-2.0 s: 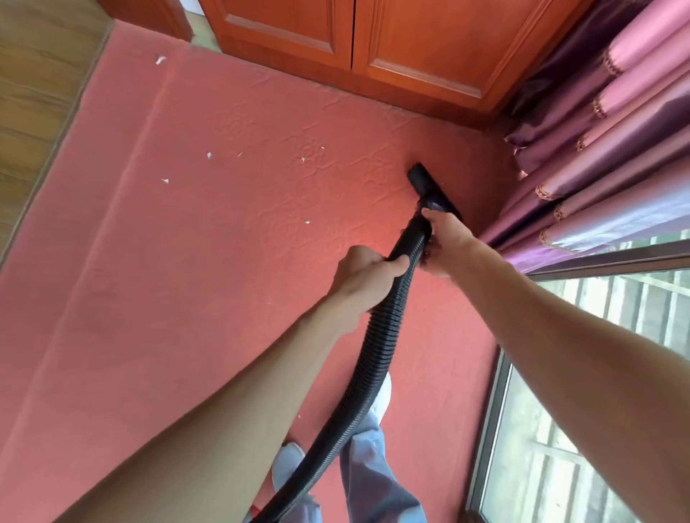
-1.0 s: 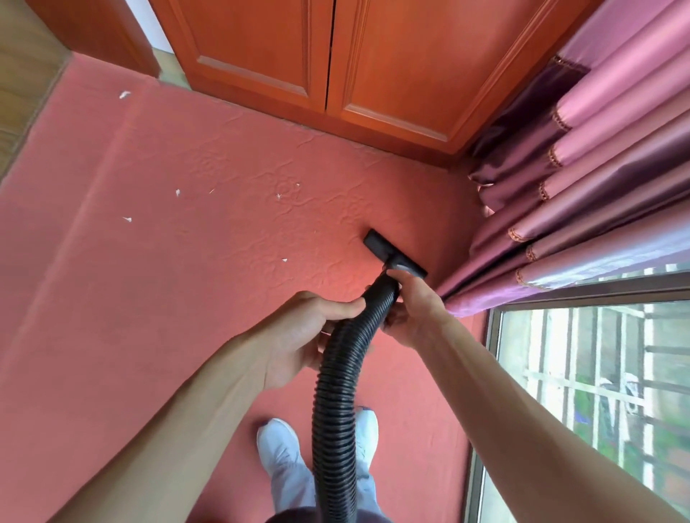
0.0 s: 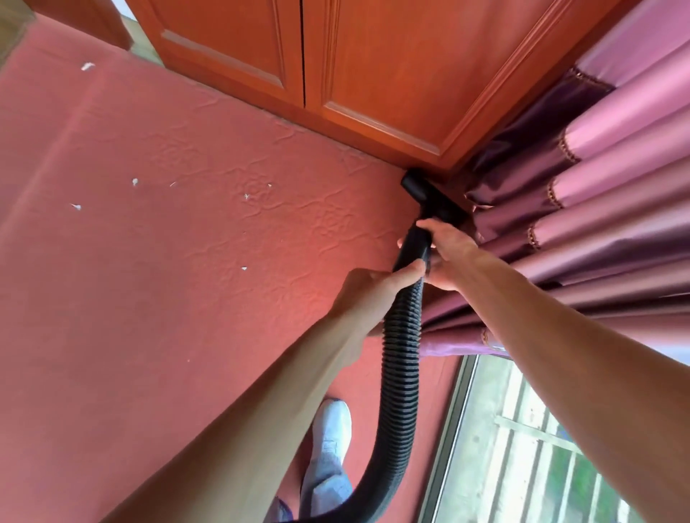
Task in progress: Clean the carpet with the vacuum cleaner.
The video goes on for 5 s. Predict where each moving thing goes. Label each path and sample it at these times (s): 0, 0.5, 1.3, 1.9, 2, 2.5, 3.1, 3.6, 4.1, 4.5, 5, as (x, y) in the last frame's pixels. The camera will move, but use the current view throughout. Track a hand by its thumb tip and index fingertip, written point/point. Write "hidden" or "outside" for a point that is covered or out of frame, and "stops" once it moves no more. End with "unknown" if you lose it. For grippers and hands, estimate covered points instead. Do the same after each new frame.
red vacuum cleaner with black hose and floor nozzle: (414, 250) (304, 319) (195, 455) outside outside (103, 459) (55, 425) (28, 361) (91, 294) (113, 283) outside
left hand: (429, 265)/(415, 296) (284, 366)/(293, 370) outside outside outside outside outside outside outside/(25, 319) (61, 315)/(92, 313) outside
right hand: (407, 225)/(408, 236) (317, 278)/(323, 293) (214, 384)/(227, 396) (143, 450)/(159, 426) (138, 453)/(177, 414) (129, 370)/(143, 373) (97, 347)/(101, 359) (81, 303)/(73, 313) (151, 236)/(140, 254) (130, 236)/(140, 250) (3, 313)/(34, 298)

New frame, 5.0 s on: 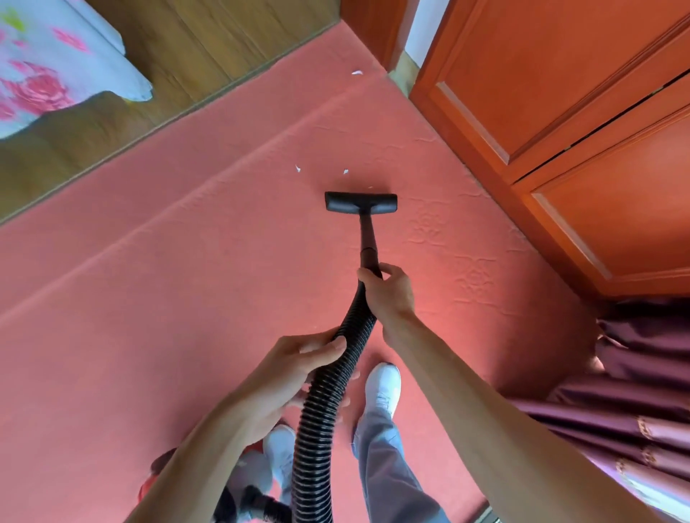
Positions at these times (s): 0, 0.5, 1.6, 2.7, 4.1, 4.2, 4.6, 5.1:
red vacuum cleaner with black hose and floor nozzle: (359, 319) (318, 293) (324, 198) (246, 202) (329, 176) (325, 180) (334, 135) (292, 8)
left hand: (349, 344)/(360, 337) (299, 318)/(313, 320) (318, 208)/(326, 215) (213, 209)/(232, 221) (300, 171)/(314, 171) (298, 172)/(310, 171) (323, 130)/(323, 129) outside
right hand: (360, 270)/(366, 265) (332, 264)/(324, 259) (331, 177)/(329, 194) (264, 175)/(270, 188) (346, 166)/(341, 184) (343, 169)/(338, 189) (347, 125)/(346, 142) (309, 7)/(306, 21)

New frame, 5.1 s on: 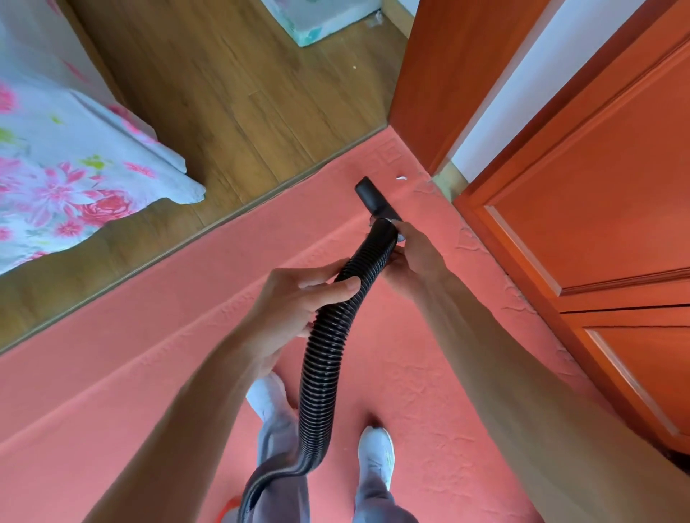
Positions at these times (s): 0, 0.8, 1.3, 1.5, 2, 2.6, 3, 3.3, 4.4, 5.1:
red vacuum cleaner with black hose and floor nozzle: (372, 254) (300, 186) (347, 180) (332, 184) (330, 189) (252, 220) (293, 259) (285, 362) outside (375, 513)
left hand: (357, 285)/(359, 265) (279, 188)/(285, 184) (333, 179)/(335, 174) (316, 186)/(319, 181) (316, 192)/(317, 187) (226, 231)/(239, 226) (280, 281)/(286, 269) (277, 403)/(290, 388) outside outside
right hand: (384, 226)/(377, 228) (315, 171)/(321, 183) (359, 161)/(363, 172) (347, 165)/(349, 178) (340, 168)/(346, 182) (264, 198)/(272, 206) (288, 232)/(298, 240) (272, 330)/(285, 325) outside/(304, 516) outside/(346, 489)

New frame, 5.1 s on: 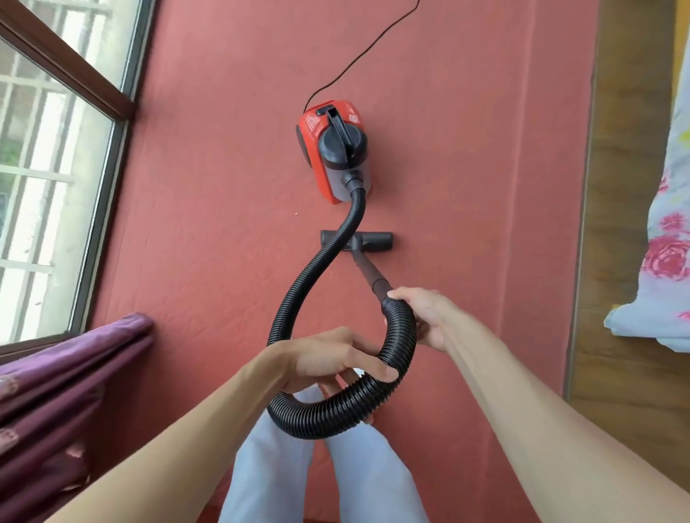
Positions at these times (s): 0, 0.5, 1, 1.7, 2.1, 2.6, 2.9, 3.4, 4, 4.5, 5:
red vacuum cleaner with black hose and floor nozzle: (400, 334) (333, 346) (304, 338) (302, 320) (289, 348) (261, 323) (244, 370) (266, 342) (298, 322) (412, 302) (495, 197)
left hand: (394, 379)/(394, 382) (296, 391)/(296, 397) (282, 384)/(271, 396) (303, 345)/(296, 369) (267, 383)/(250, 404) (236, 350)/(234, 351) (206, 395)/(208, 388) (224, 369)/(218, 367) (257, 356)/(256, 347) (393, 332)/(369, 325) (513, 206)/(498, 214)
right hand: (383, 295)/(388, 302) (334, 316)/(338, 324) (303, 297)/(311, 300) (288, 285)/(305, 279) (288, 316)/(304, 316) (267, 296)/(267, 303) (260, 342)/(258, 353) (289, 309)/(283, 323) (320, 291)/(317, 298) (414, 269)/(405, 285) (482, 170)/(477, 186)

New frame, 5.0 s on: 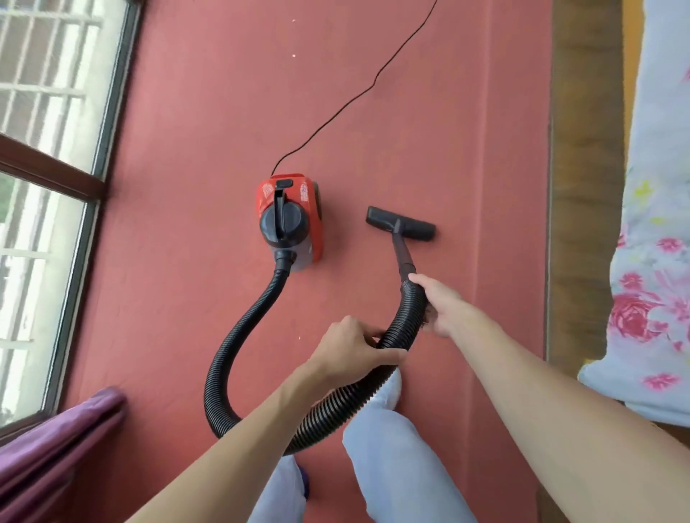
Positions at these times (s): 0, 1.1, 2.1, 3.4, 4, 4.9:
red vacuum cleaner with black hose and floor nozzle: (408, 319) (483, 30) outside outside outside outside
left hand: (406, 353)/(398, 353) (487, 10)/(480, 33) outside outside outside outside
right hand: (404, 279)/(403, 291) (463, 32)/(466, 46) outside outside outside outside

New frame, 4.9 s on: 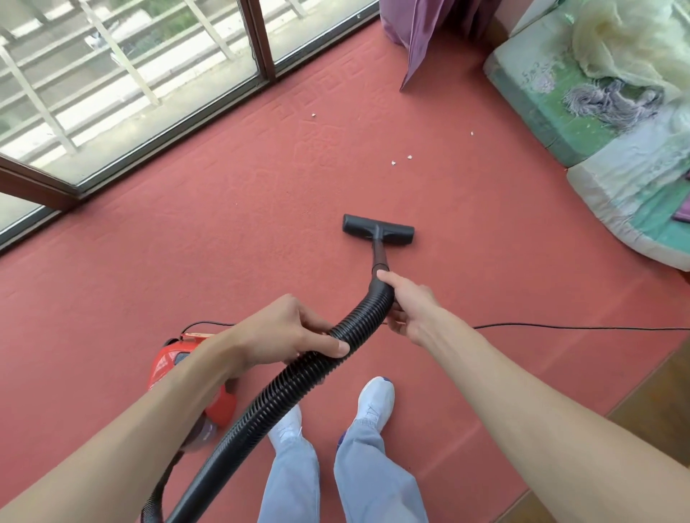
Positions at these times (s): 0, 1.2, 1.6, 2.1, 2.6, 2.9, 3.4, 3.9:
red vacuum cleaner with black hose and floor nozzle: (369, 313) (389, 161) (394, 133) (404, 155) (390, 126) (349, 140) (316, 126) (325, 125)
left hand: (344, 349)/(346, 352) (373, 163)/(370, 173) (375, 120)/(378, 121) (382, 154)/(387, 159) (385, 126)/(382, 142) (339, 161)/(339, 169) (317, 133)/(318, 135) (320, 130)/(318, 123)
right hand: (373, 274)/(383, 288) (398, 140)/(404, 152) (408, 121)/(409, 138) (413, 137)/(415, 163) (382, 105)/(392, 121) (338, 119)/(351, 131) (304, 99)/(318, 113) (317, 103)/(330, 122)

